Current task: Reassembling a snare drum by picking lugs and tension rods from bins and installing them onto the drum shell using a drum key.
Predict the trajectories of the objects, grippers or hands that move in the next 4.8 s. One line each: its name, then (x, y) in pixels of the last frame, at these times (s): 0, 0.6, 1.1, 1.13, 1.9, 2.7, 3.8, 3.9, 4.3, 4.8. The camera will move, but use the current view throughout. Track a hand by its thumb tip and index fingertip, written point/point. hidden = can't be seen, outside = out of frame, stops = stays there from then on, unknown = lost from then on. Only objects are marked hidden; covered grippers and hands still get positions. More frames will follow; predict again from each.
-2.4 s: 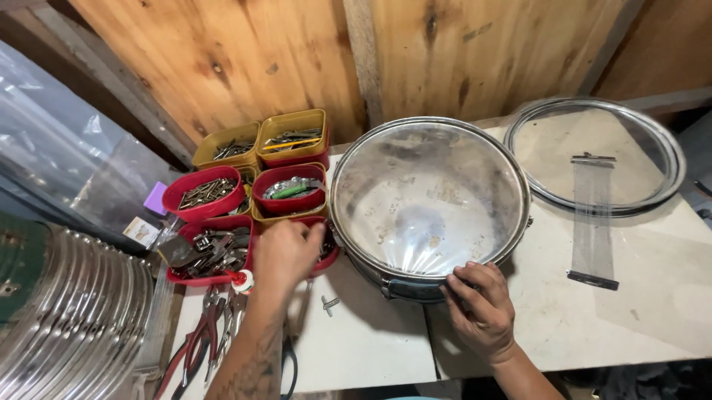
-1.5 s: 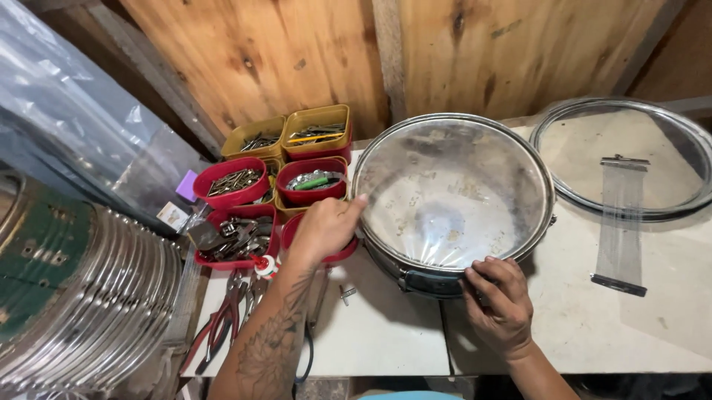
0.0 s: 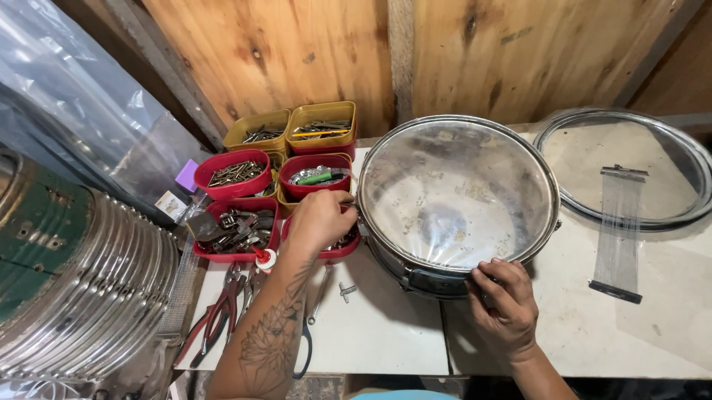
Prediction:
chrome snare drum with clear head: (457, 201) (456, 200) (455, 199) (454, 199) (451, 198) (458, 200) (487, 200) stops
left hand: (348, 209)/(352, 200) (355, 221)/(352, 211) (346, 219)/(354, 221) (347, 220)/(353, 216) (356, 219)/(355, 210) (415, 285)/(404, 263) (412, 253)/(420, 231) (413, 264)/(418, 244) (381, 316)/(380, 308) (342, 293)/(341, 285)
right hand: (471, 281)/(475, 271) (470, 279)/(474, 270) (469, 279)/(474, 270) (469, 279)/(474, 270) (469, 280)/(473, 270) (553, 246)/(557, 235) (514, 286)/(522, 284) stops

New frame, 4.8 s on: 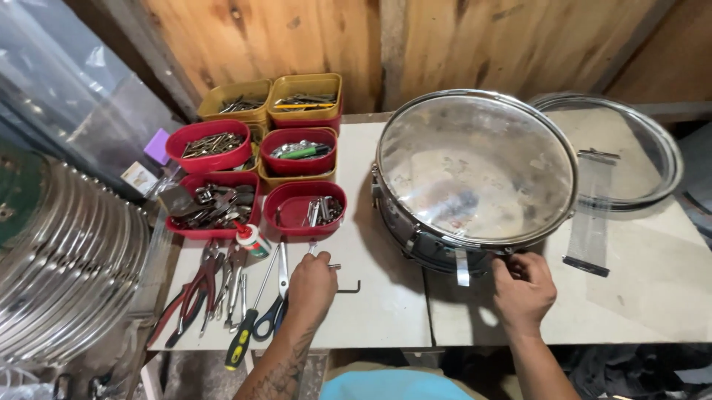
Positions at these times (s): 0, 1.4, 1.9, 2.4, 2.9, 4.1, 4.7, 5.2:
left hand: (328, 270)/(326, 262) (396, 246)/(388, 237) (408, 265)/(402, 258) (418, 275)/(414, 270) (418, 280)/(414, 277) (436, 278)/(434, 272) (407, 262)/(404, 258) (404, 265)/(402, 261)
right hand: (498, 256)/(508, 258) (467, 258)/(476, 256) (467, 258)/(477, 255) (466, 258)/(477, 256) (461, 256)/(478, 254) (465, 258)/(476, 256) stops

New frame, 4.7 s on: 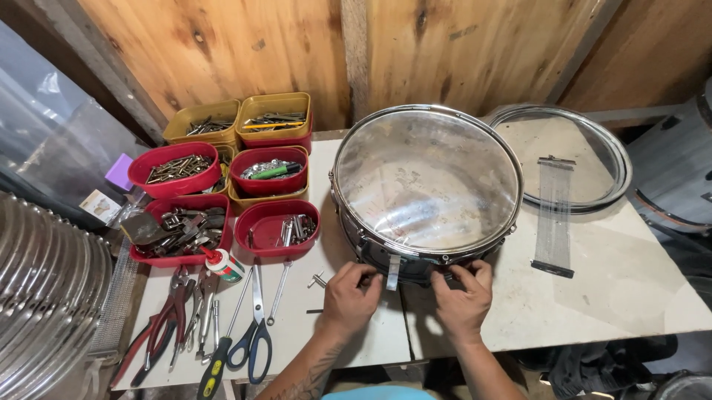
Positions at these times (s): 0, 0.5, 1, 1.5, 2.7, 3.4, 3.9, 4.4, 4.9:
T-shaped metal drum key: (317, 280) (317, 280) (317, 280) (317, 280) hidden (373, 258) (398, 242) (392, 249) hidden
left hand: (380, 278)/(377, 274) (377, 281)/(375, 277) (446, 283)/(445, 271) (402, 217)/(403, 202) (307, 283)/(317, 273) (358, 264)/(366, 254) (387, 239)/(401, 234) (394, 244)/(390, 246) (386, 249)/(383, 247)
right hand: (436, 271)/(446, 267) (436, 271)/(445, 270) (445, 276)/(450, 272) (508, 261)/(513, 256) (425, 254)/(427, 256) (441, 240)/(438, 234) (403, 244)/(403, 232) (394, 253)/(404, 233) (411, 238)/(414, 228)

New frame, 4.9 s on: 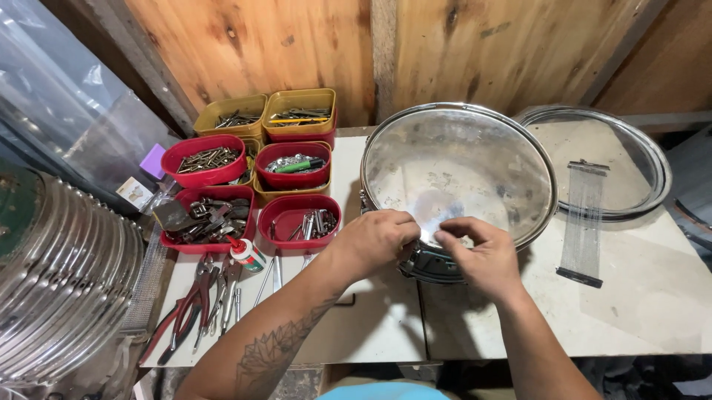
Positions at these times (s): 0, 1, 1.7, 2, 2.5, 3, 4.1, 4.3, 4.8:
chrome snare drum with clear head: (458, 188) (459, 190) (456, 188) (455, 187) (456, 188) (464, 200) stops
T-shaped metal drum key: hidden hidden (414, 240) (422, 232) (432, 248) hidden hidden hidden hidden
left hand: (409, 246)/(406, 244) (416, 246)/(419, 246) (432, 248)/(409, 238) (439, 251)/(419, 254) (435, 259)/(424, 254) (446, 258)/(460, 251) (438, 261)/(440, 267) (441, 266)/(442, 264) (430, 221)/(429, 228)
right hand: (435, 237)/(439, 226) (419, 269)/(424, 269) (421, 263)/(426, 273) (430, 265)/(435, 285) (432, 275)/(442, 292) (452, 298)/(461, 314) (438, 292)/(454, 312) (440, 292)/(461, 309) (441, 283)/(458, 299)

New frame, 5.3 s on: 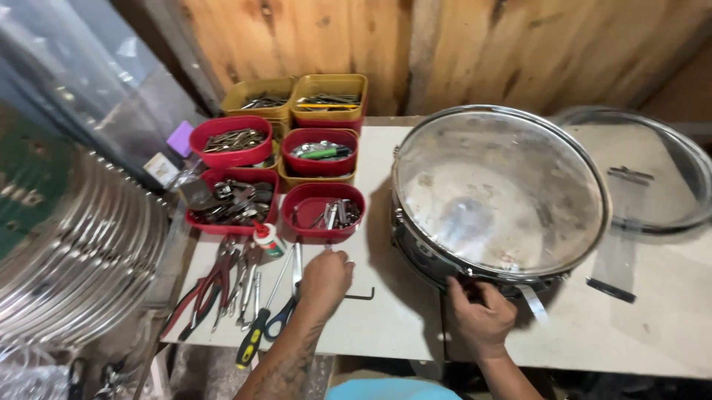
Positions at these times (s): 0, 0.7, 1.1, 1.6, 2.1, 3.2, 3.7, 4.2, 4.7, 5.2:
chrome snare drum with clear head: (500, 199) (488, 190) stops
small silver tension rod: hidden hidden hidden hidden (342, 262) (382, 278) (386, 290) (463, 265) (552, 235) (553, 234)
left hand: (353, 262)/(348, 265) (448, 248)/(431, 226) (427, 260)/(424, 245) (340, 239)/(342, 246) (347, 261)/(344, 251) (392, 270)/(392, 259) (399, 284)/(398, 270) (537, 273)/(531, 266) (544, 259)/(543, 256) (545, 257)/(546, 247)
right hand: (457, 280)/(465, 285) (480, 273)/(488, 275) (516, 263)/(525, 264) (518, 268)/(527, 265) (519, 268)/(528, 265) (518, 263)/(531, 259) (517, 263)/(525, 257) (520, 270)/(530, 265) (524, 264)/(541, 258) (516, 271)/(524, 274)

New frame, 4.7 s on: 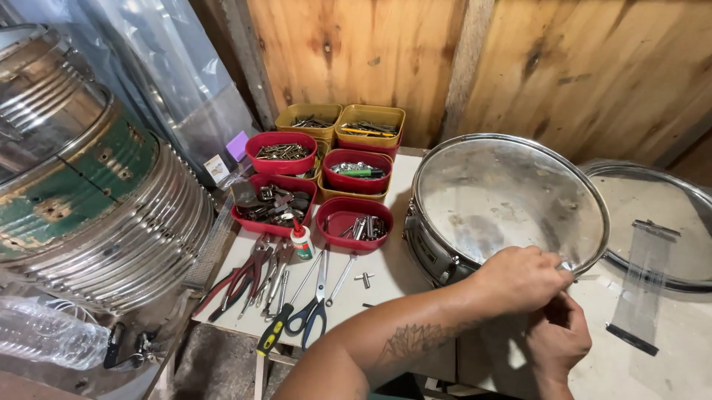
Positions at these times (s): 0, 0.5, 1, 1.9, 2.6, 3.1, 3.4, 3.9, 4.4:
chrome snare drum with clear head: (508, 217) (507, 215) (507, 216) (506, 215) (503, 217) (503, 215) (504, 214) (503, 211) (490, 207)
left hand: (556, 287)/(555, 285) (557, 285)/(559, 277) (571, 289)/(555, 270) (559, 289)/(550, 277) (558, 254)/(532, 256) (356, 207)/(350, 207) (371, 205)/(367, 199) (436, 242)/(429, 221) (500, 270)/(468, 263)
right hand: (538, 294)/(555, 291) (529, 298)/(536, 302) (537, 295)/(538, 308) (535, 300)/(542, 298) (530, 299)/(537, 297) (453, 284)/(466, 282) (443, 269)/(448, 281) (452, 274)/(452, 276) (506, 287)/(517, 284)

